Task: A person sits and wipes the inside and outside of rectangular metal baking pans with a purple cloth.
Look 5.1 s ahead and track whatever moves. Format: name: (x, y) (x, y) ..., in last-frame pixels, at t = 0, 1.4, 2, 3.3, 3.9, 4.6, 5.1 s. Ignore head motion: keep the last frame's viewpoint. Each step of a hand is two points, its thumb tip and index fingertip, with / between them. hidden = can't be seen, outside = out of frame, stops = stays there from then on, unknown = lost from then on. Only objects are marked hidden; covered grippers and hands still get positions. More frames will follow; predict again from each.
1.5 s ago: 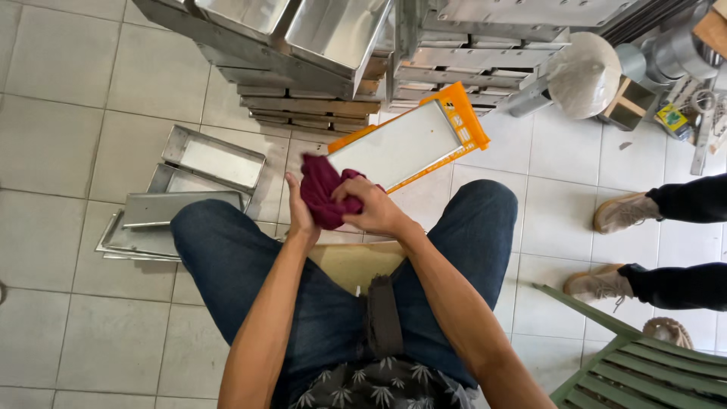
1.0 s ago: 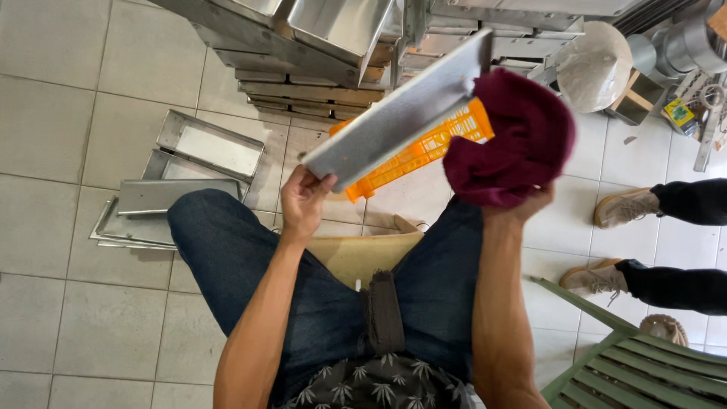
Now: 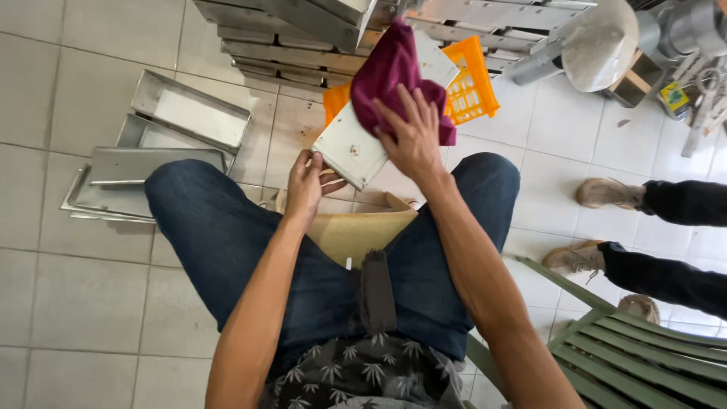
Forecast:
purple cloth: (394, 85) (367, 128) (357, 129) (410, 118) (451, 71) (427, 84) (450, 108)
flat metal pan lid: (384, 111) (390, 119) (388, 118) (385, 113) (388, 122) (372, 132) (132, 156)
left hand: (319, 152)/(324, 154) (312, 148)/(317, 146) (316, 147)/(318, 149) (322, 146)/(325, 149) (324, 147)/(324, 152) (313, 148)/(309, 144) outside
right hand: (377, 132)/(373, 102) (393, 175)/(369, 158) (370, 180)/(349, 161) (407, 162)/(397, 131) (443, 95)/(449, 68) (425, 106)/(428, 90) (455, 111)/(460, 111)

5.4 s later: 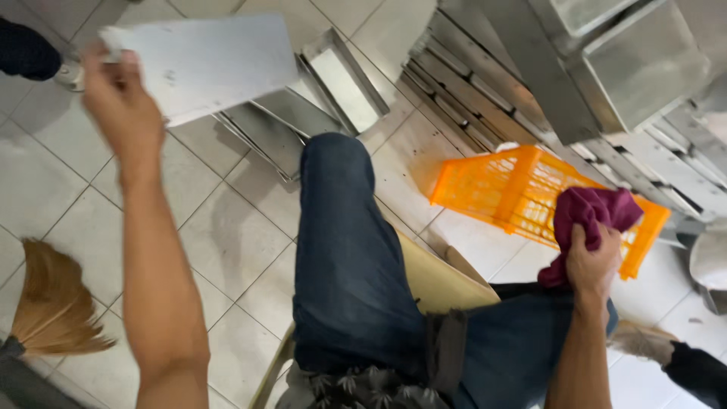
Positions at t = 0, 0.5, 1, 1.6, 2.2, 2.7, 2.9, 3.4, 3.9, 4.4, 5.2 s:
purple cloth: (591, 222) (435, 142) (359, 112) (401, 130) (413, 148) (422, 155) (423, 159) (526, 137) (603, 71) (585, 86) (603, 87)
flat metal pan lid: (202, 68) (284, 101) (286, 112) (301, 107) (301, 113) (293, 97) stops
left hand: (127, 50)/(118, 43) (244, 77)/(246, 77) (257, 68)/(258, 75) (257, 71)/(262, 67) (260, 67)/(257, 70) (263, 60)/(257, 52) (277, 87)/(279, 81) outside outside outside outside
right hand: (579, 228)/(583, 226) (440, 153)/(442, 144) (362, 110)/(367, 102) (405, 133)/(410, 127) (416, 152)/(420, 144) (428, 158)/(432, 149) (428, 162)/(431, 152) (529, 145)/(552, 120) (586, 90)/(634, 53) (566, 83)/(601, 74) (585, 77)/(612, 76)

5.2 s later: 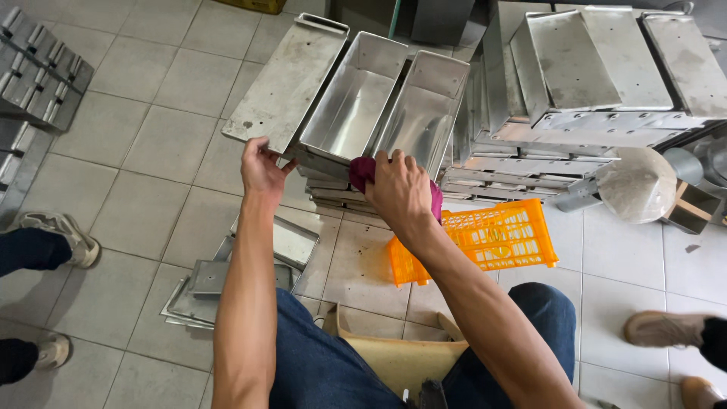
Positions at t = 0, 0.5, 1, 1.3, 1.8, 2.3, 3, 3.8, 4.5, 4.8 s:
purple cloth: (384, 180) (385, 178) (391, 178) (395, 178) (406, 166) (478, 209) (575, 257) (582, 255) (587, 250) (515, 233)
flat metal pan lid with dark spots: (287, 83) (259, 123) (241, 181) (245, 198) (232, 226) (323, 260) (447, 247) (498, 251) (457, 248) (456, 252)
left hand: (268, 135)/(269, 141) (240, 181)/(247, 170) (234, 249)/(230, 232) (234, 259)/(229, 242) (214, 306)/(206, 283) (272, 324)/(281, 299) (380, 267)/(373, 280) (429, 264)/(429, 239) (380, 257)/(381, 253) (391, 263)/(397, 269)
right hand: (369, 180)/(384, 171) (376, 180)/(384, 168) (384, 181)/(385, 166) (392, 181)/(388, 164) (399, 170)/(398, 150) (496, 203)/(508, 183) (566, 265)/(575, 251) (605, 253)/(600, 242) (599, 243)/(612, 219) (482, 236)/(492, 216)

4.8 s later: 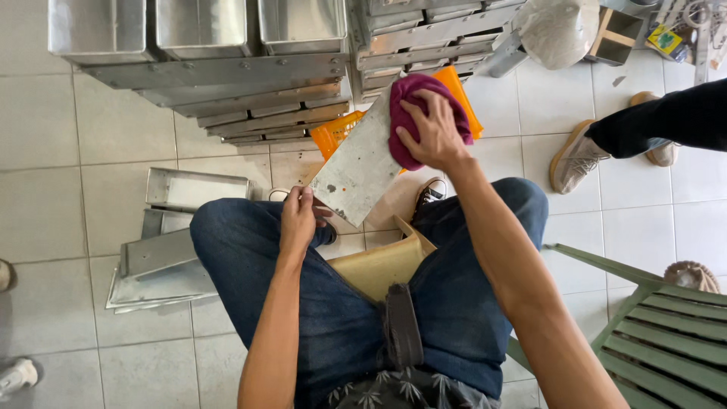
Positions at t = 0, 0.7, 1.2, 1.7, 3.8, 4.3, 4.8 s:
purple cloth: (425, 117) (378, 144) (383, 125) (437, 114) (418, 144) (402, 119) (396, 117)
flat metal pan lid with dark spots: (369, 157) (379, 151) (382, 148) (382, 145) (368, 156) (381, 149) (383, 140)
left hand: (309, 190)/(319, 193) (310, 194)/(317, 195) (320, 194)/(326, 196) (320, 191)/(325, 196) (320, 191)/(324, 200) (327, 190)/(330, 196) (328, 192)/(330, 198)
right hand: (395, 130)/(401, 105) (353, 161)/(349, 144) (354, 145)/(358, 127) (444, 91)/(449, 79) (496, 308)/(466, 348) (379, 116)/(382, 107) (356, 124)/(391, 75)

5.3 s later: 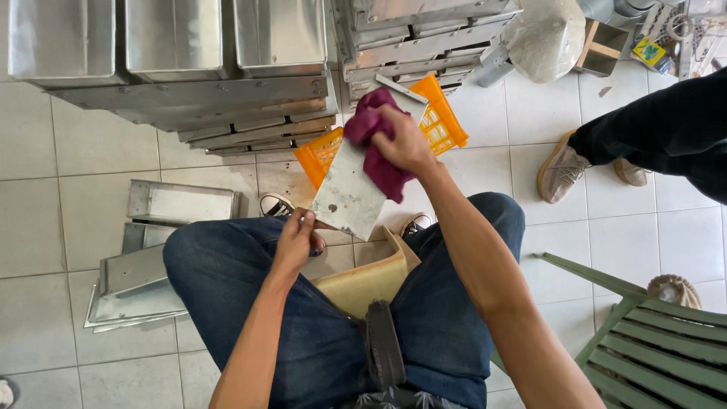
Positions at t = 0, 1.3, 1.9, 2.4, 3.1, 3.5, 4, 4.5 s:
purple cloth: (381, 139) (480, 93) (367, 147) (383, 130) (385, 132) (383, 129) (468, 100) (402, 141)
right hand: (380, 134)/(372, 116) (517, 76)/(494, 63) (339, 168)/(344, 157) (355, 134)/(365, 103) (364, 151)/(360, 103) (346, 129)/(364, 99) (467, 103)/(455, 97) (390, 188)/(373, 161)

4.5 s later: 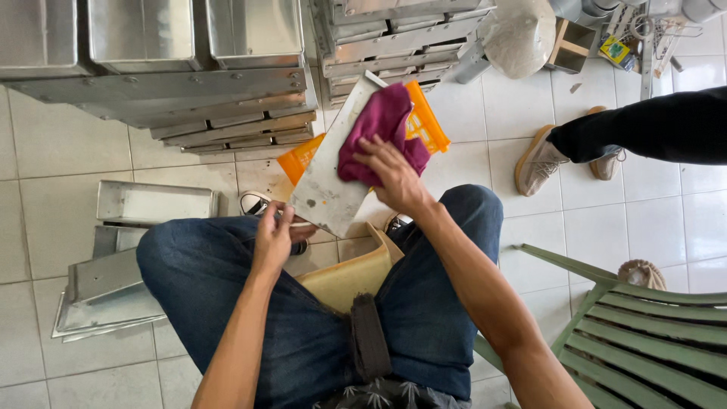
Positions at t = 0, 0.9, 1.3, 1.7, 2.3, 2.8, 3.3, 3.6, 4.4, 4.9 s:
purple cloth: (382, 134) (407, 134) (443, 143) (429, 142) (469, 141) (444, 146) (419, 168) (417, 166) (430, 164) (418, 166)
flat metal pan lid with dark spots: (348, 156) (348, 150) (348, 150) (340, 148) (355, 138) (364, 137) (376, 147) (378, 148) (373, 146) (371, 151)
left hand: (287, 208)/(291, 208) (286, 208)/(287, 207) (285, 207)/(285, 207) (293, 206)/(288, 200) (296, 208)/(286, 192) (300, 210)/(288, 194) (310, 215)/(299, 197) (319, 219)/(310, 199) (305, 212)/(296, 193) (309, 215)/(301, 195)
right hand: (371, 182)/(353, 156) (386, 149)/(394, 119) (463, 125)/(456, 127) (447, 128)/(443, 128) (467, 138)/(453, 141) (464, 136)/(446, 140) (428, 140)/(421, 144) (424, 141)/(419, 149) (452, 127)/(441, 136) (421, 140)/(423, 161)

